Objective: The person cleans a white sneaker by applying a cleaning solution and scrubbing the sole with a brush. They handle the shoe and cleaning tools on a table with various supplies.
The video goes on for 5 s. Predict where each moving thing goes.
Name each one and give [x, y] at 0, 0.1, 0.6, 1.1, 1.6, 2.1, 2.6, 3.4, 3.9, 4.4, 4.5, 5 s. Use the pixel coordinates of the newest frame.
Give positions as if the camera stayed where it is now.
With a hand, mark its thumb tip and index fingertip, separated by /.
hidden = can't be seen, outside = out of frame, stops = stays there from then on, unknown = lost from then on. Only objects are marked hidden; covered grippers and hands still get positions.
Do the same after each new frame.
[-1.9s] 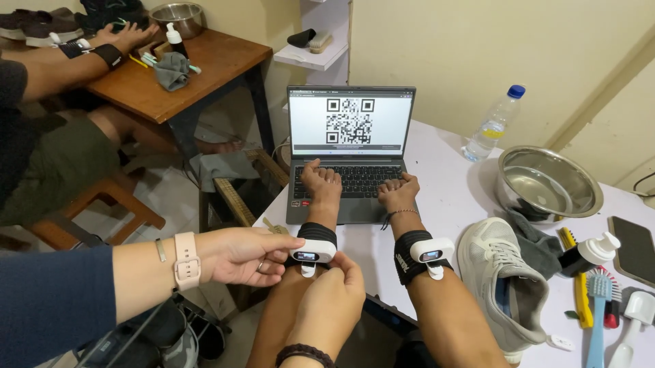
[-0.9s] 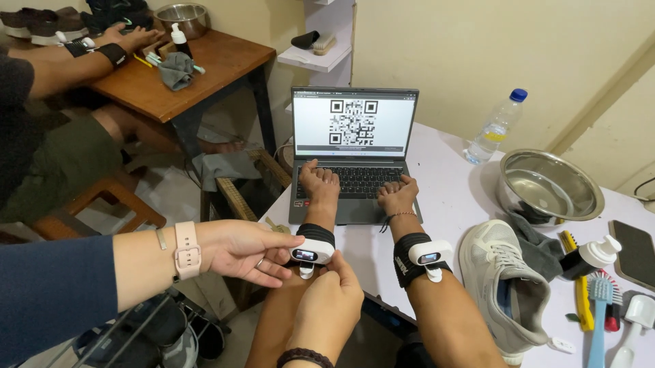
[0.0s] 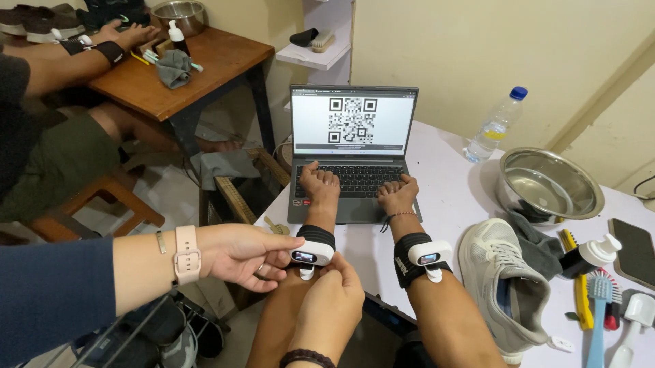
left hand: [304, 243]/[291, 254] [307, 243]/[294, 256] [305, 244]/[295, 258] [304, 242]/[291, 256] [295, 239]/[284, 255] [296, 236]/[287, 254] [242, 265]/[254, 286] [310, 147]/[305, 168] [299, 127]/[296, 150] [283, 136]/[281, 158] [282, 140]/[282, 161] [281, 158]/[283, 169]
right hand: [400, 175]/[405, 190] [400, 176]/[405, 191] [400, 176]/[406, 190] [399, 176]/[404, 189] [400, 171]/[405, 186] [401, 174]/[406, 188] [400, 176]/[405, 190] [405, 166]/[408, 181] [411, 147]/[414, 163] [414, 149]/[417, 166] [416, 151]/[418, 168] [421, 163]/[417, 169]

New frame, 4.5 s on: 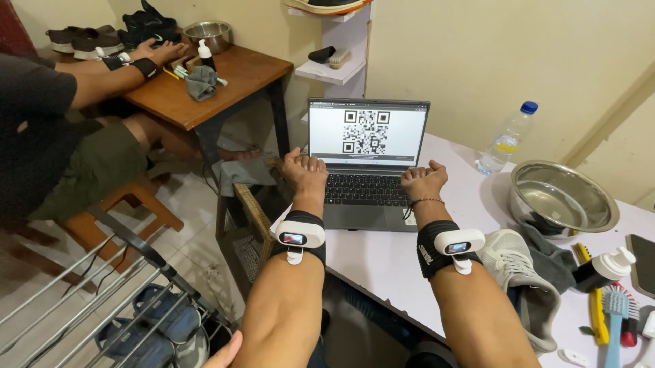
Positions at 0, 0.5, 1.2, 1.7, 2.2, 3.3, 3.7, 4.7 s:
left hand: [299, 149]/[298, 170] [297, 167]/[299, 177] [292, 173]/[294, 185] [291, 171]/[293, 182] [299, 170]/[301, 180] [301, 167]/[303, 177] [303, 165]/[304, 176] [307, 162]/[308, 173]
right hand: [429, 162]/[431, 179] [434, 174]/[430, 181] [431, 177]/[426, 183] [432, 175]/[427, 181] [427, 174]/[421, 181] [426, 176]/[421, 182] [426, 174]/[421, 181] [428, 163]/[425, 170]

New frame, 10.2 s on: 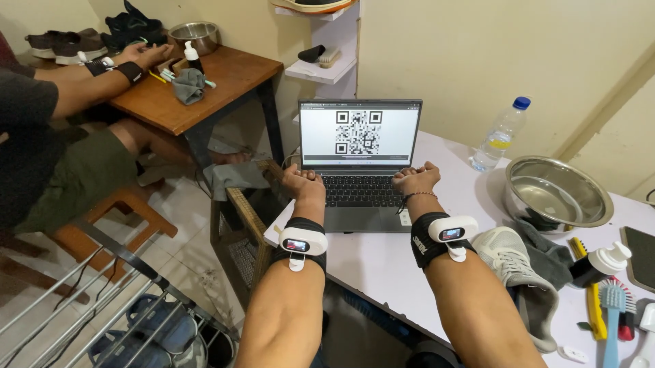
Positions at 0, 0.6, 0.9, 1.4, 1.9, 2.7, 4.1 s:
white sneaker with dark blue insole: [520, 285] [520, 285] [520, 285] [520, 285] [520, 285] [520, 285] [491, 294]
left hand: [295, 166]/[296, 176] [297, 165]/[298, 176] [298, 165]/[299, 175] [296, 165]/[297, 175] [295, 166]/[296, 176] [316, 157]/[314, 169] [549, 323]/[520, 328]
right hand: [425, 165]/[421, 171] [425, 165]/[422, 170] [426, 165]/[423, 169] [425, 165]/[421, 170] [426, 165]/[422, 170] [433, 162]/[432, 169] outside/[642, 339]

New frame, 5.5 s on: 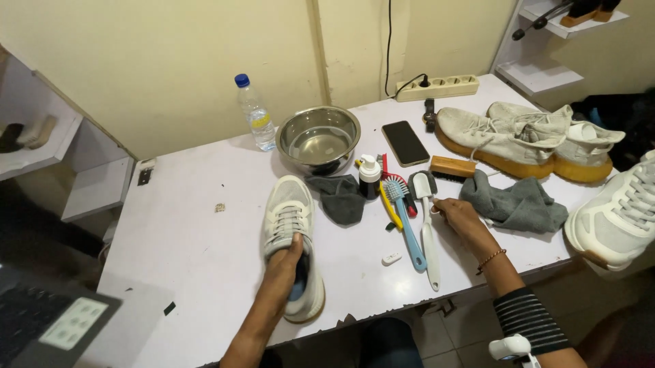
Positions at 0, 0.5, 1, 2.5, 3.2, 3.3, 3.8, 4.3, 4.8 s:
white sneaker with dark blue insole: [293, 243] [283, 261] stops
left hand: [297, 233]/[294, 225] [281, 228]/[286, 243] [285, 225]/[288, 243] [276, 258]/[280, 263] [381, 286]/[432, 260] [384, 284]/[450, 255] [398, 277]/[453, 250] [425, 282]/[447, 276] [427, 279]/[456, 265]
right hand: [434, 198]/[431, 213] [391, 162]/[397, 167] [381, 156]/[393, 163] [408, 137]/[412, 139] [403, 145]/[406, 148] [400, 147]/[404, 149] [408, 148]/[404, 149] stops

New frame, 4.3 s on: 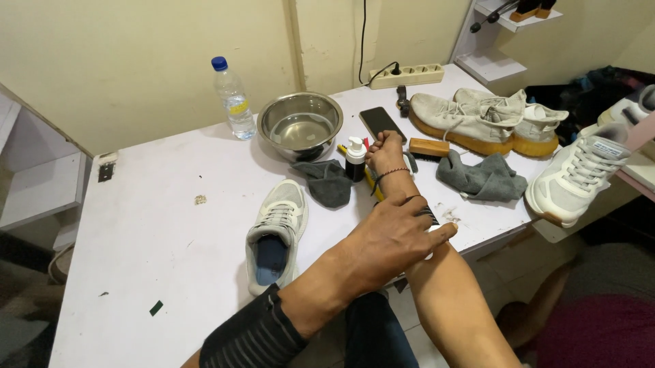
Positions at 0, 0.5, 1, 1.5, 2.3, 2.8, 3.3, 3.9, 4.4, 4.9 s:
left hand: [420, 247]/[441, 238] [423, 242]/[449, 227] [419, 244]/[447, 229] [419, 246]/[448, 228] [320, 158]/[312, 116] [190, 168]/[202, 167] [179, 188]/[194, 189] [195, 186]/[209, 188] stops
right hand: [383, 135]/[381, 135] [382, 135]/[380, 136] [382, 137]/[379, 138] [381, 140]/[379, 141] [394, 108]/[389, 111] [238, 148]/[240, 150] [180, 266]/[156, 260] [237, 269]/[193, 252] [228, 279]/[179, 260] [221, 293]/[177, 279]

